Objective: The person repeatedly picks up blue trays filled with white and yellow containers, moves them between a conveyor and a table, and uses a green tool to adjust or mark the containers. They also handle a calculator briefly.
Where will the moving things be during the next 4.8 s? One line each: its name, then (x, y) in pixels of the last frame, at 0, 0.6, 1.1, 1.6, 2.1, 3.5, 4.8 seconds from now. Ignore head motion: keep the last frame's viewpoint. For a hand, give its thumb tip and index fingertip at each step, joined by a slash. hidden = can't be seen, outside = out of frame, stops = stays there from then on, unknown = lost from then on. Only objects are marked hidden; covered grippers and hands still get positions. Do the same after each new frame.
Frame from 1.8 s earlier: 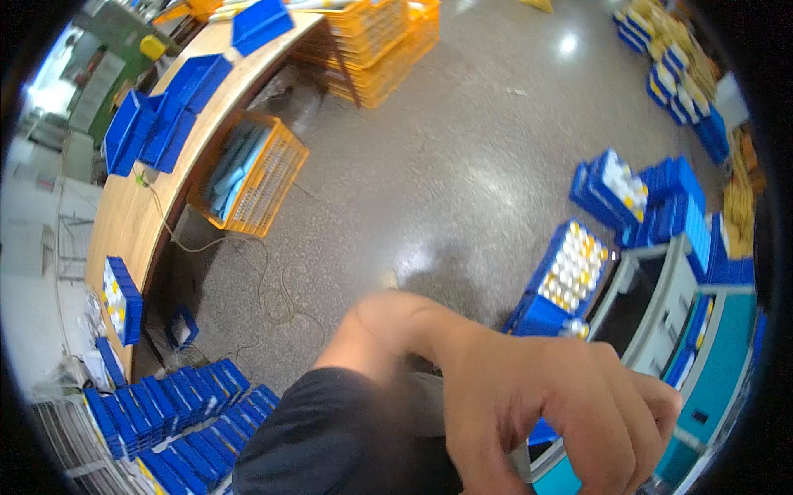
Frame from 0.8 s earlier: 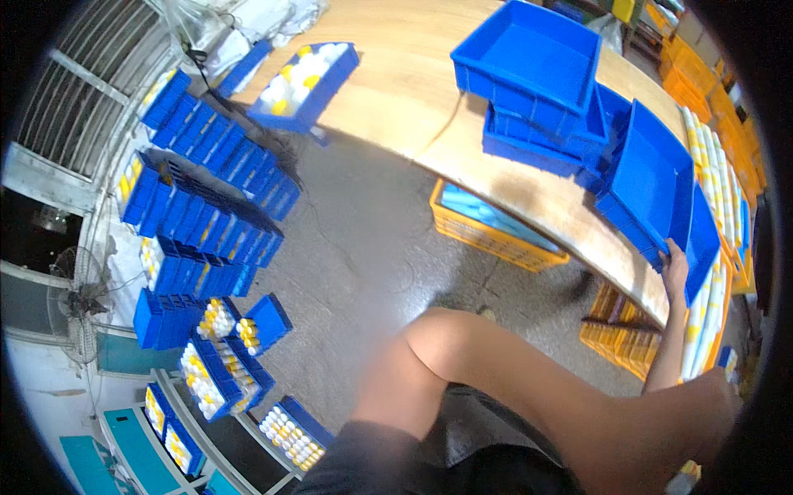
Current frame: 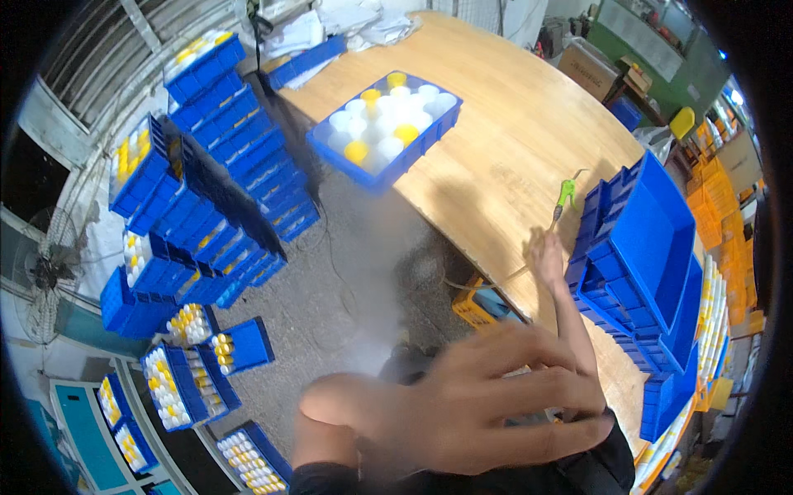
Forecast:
green air blow gun: (566, 194) (561, 190) (474, 108) (264, 277) (300, 427) (244, 342) (309, 408)
blue tray of mostly white cups: (384, 127) (384, 127) (354, 183) (295, 361) (310, 429) (309, 401) (319, 408)
left hand: (631, 451)/(614, 429) (327, 175)/(324, 179) (316, 230)/(320, 238) (303, 412)/(303, 415) (339, 454)/(342, 473) (347, 445)/(350, 450) (348, 436)/(347, 462)
right hand: (535, 248)/(540, 238) (547, 197)/(558, 200) (475, 129)/(477, 128) (307, 269)/(290, 274) (329, 401)/(318, 392) (262, 329)/(258, 313) (330, 389)/(317, 376)

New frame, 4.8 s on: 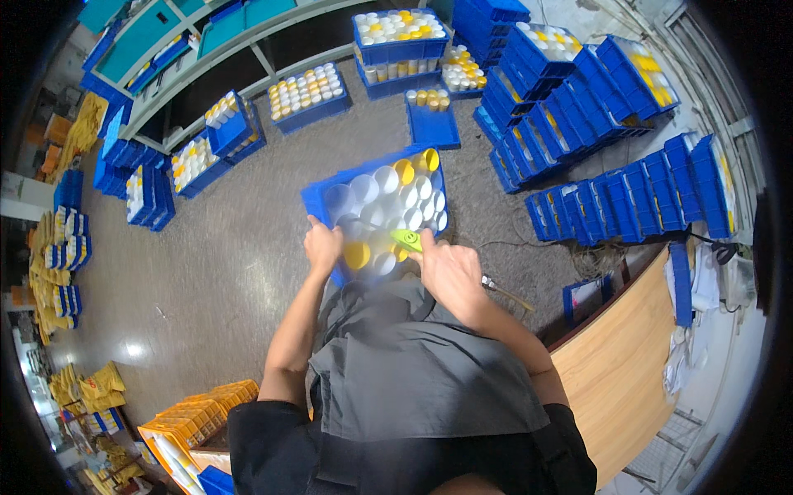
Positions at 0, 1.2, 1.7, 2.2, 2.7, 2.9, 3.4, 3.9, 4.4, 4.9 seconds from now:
green air blow gun: (408, 240) (354, 147) (335, 135) (287, 158) (264, 110) (261, 89) (287, 36) (282, 17) (303, 18) (330, 25)
blue tray of mostly white cups: (378, 213) (287, 180) (270, 165) (261, 160) (253, 144) (257, 124) (250, 102) (218, 76) (218, 33) (220, 22)
left hand: (336, 230)/(304, 217) (240, 222)/(241, 226) (224, 207)/(227, 208) (223, 197)/(225, 205) (225, 170)/(222, 180) (225, 147)/(220, 157) (212, 124)/(213, 131) (186, 98)/(188, 101) (207, 41)/(214, 51) outside
right hand: (410, 252)/(427, 241) (353, 156)/(371, 152) (333, 139)/(353, 139) (288, 161)/(306, 154) (266, 114)/(277, 107) (262, 90)/(274, 84) (289, 35)/(299, 30) (281, 17)/(292, 13) (292, 19)/(309, 21) (321, 28)/(334, 25)

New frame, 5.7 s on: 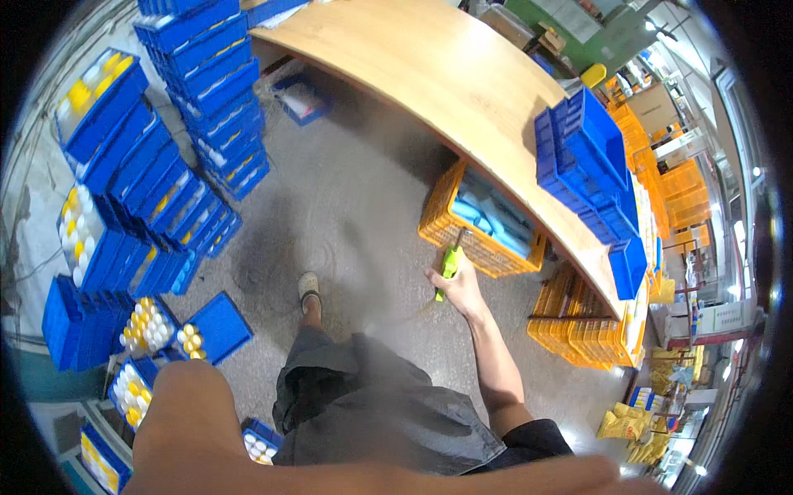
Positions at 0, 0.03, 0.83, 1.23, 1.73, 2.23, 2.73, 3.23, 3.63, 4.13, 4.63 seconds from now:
green air blow gun: (450, 264) (452, 252) (355, 111) (333, 76) (381, 82) (379, 90) (355, 190) (361, 147) (351, 140) (365, 183) (380, 227)
blue tray of white and yellow cups: outside outside outside outside outside (250, 139) (291, 238) (322, 246) (321, 252) (328, 257) (331, 262)
left hand: outside outside/(523, 479) outside/(209, 11) outside/(184, 5) (187, 32)/(189, 34) (224, 208)/(222, 212) (306, 286)/(289, 303) (355, 316)/(334, 324) (358, 323)/(336, 331) (358, 313)/(338, 329) (350, 302)/(337, 330)
right hand: (427, 271)/(438, 261) (427, 261)/(438, 251) (349, 119)/(349, 113) (330, 82)/(331, 84) (380, 84)/(389, 86) (379, 98)/(380, 96) (368, 193)/(360, 181) (369, 152)/(364, 140) (360, 144)/(352, 132) (380, 184)/(361, 171) (396, 220)/(378, 209)

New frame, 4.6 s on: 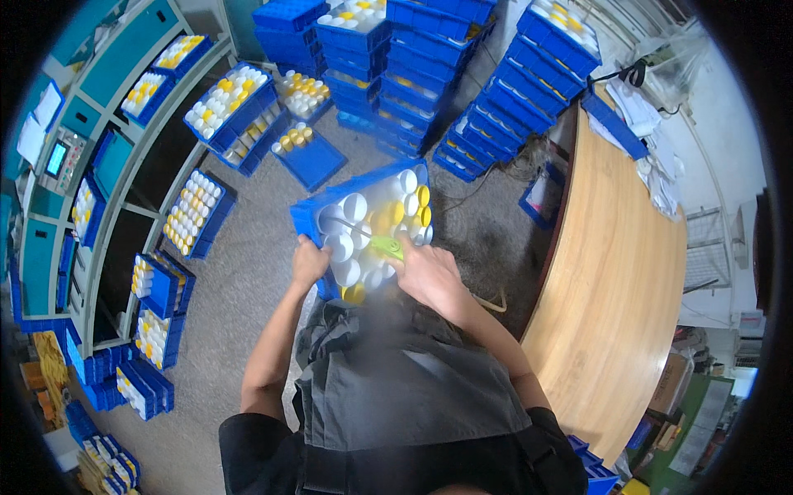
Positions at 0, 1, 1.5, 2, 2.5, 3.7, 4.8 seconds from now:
green air blow gun: (387, 247) (441, 254) (469, 216) (468, 244) (464, 252) (398, 284) (478, 219)
blue tray of white and yellow cups: (365, 229) (360, 220) (353, 217) (355, 217) (357, 216) (346, 227) (353, 218)
left hand: (326, 247)/(302, 240) (310, 256)/(302, 249) (298, 269)/(293, 257) (298, 268)/(295, 259) (300, 263)/(298, 254) (309, 245)/(306, 256) (294, 263)/(296, 257)
right hand: (396, 263)/(406, 245) (443, 266)/(453, 251) (466, 227)/(478, 221) (468, 251)/(478, 240) (462, 262)/(472, 250) (404, 292)/(412, 277) (477, 234)/(490, 224)

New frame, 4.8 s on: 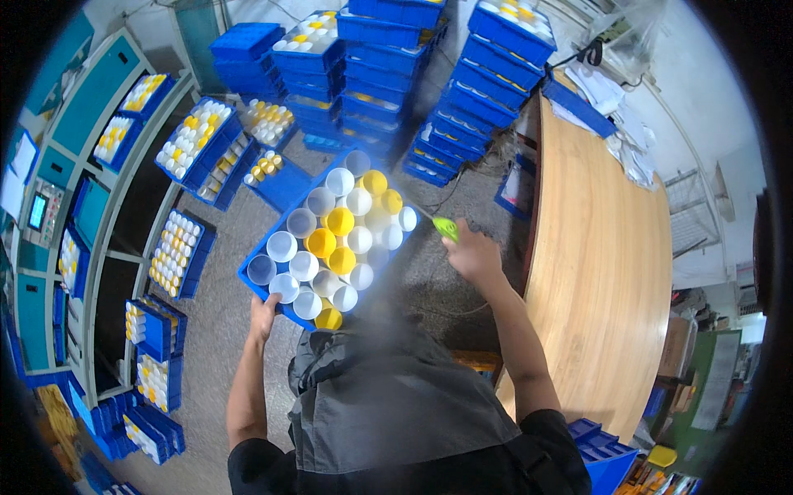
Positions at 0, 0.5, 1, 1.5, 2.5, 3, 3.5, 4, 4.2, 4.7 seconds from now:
green air blow gun: (446, 228) (539, 289) hidden hidden hidden hidden hidden hidden hidden hidden
blue tray of white and yellow cups: (328, 241) (274, 248) (198, 221) (121, 235) (83, 205) stops
left hand: (277, 294)/(279, 287) (233, 310)/(236, 306) (173, 281)/(178, 282) (127, 268)/(130, 267) (81, 244)/(78, 244) (59, 235)/(51, 230) (64, 231)/(56, 227) (94, 219)/(87, 217) (117, 225)/(110, 221) (151, 233)/(153, 242)
right hand: (450, 242)/(462, 229) (484, 227)/(501, 214) (171, 282)/(153, 260) (129, 236)/(120, 226) (119, 246)/(124, 235) (118, 259)/(125, 247) (121, 265)/(130, 257) (164, 248)/(172, 242) (209, 216)/(216, 211) (200, 150)/(205, 146)

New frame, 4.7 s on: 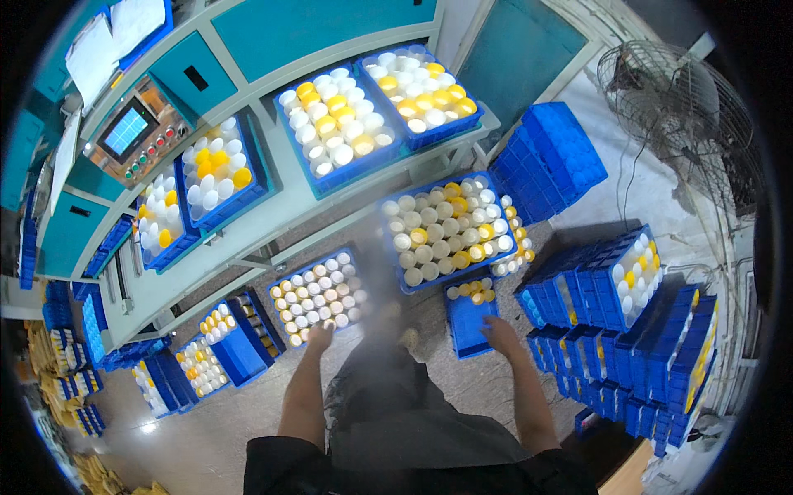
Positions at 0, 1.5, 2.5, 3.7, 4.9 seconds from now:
pair of white cups: hidden (324, 156) (333, 180) (479, 190) hidden
yellow and translucent cup pair: hidden (371, 144) (370, 154) (497, 216) hidden
white and translucent cup pair: hidden hidden (427, 122) (427, 122) (460, 147)
yellow and translucent cup pair: hidden hidden (459, 111) (459, 111) (502, 179)
left hand: (334, 324)/(324, 325) (339, 164)/(324, 149) (325, 179)/(320, 186) (483, 194)/(480, 192) (454, 150)/(448, 152)
right hand: (483, 330)/(486, 320) (334, 74)/(332, 80) (366, 173)/(367, 167) (500, 222)/(503, 222) (500, 191)/(500, 186)

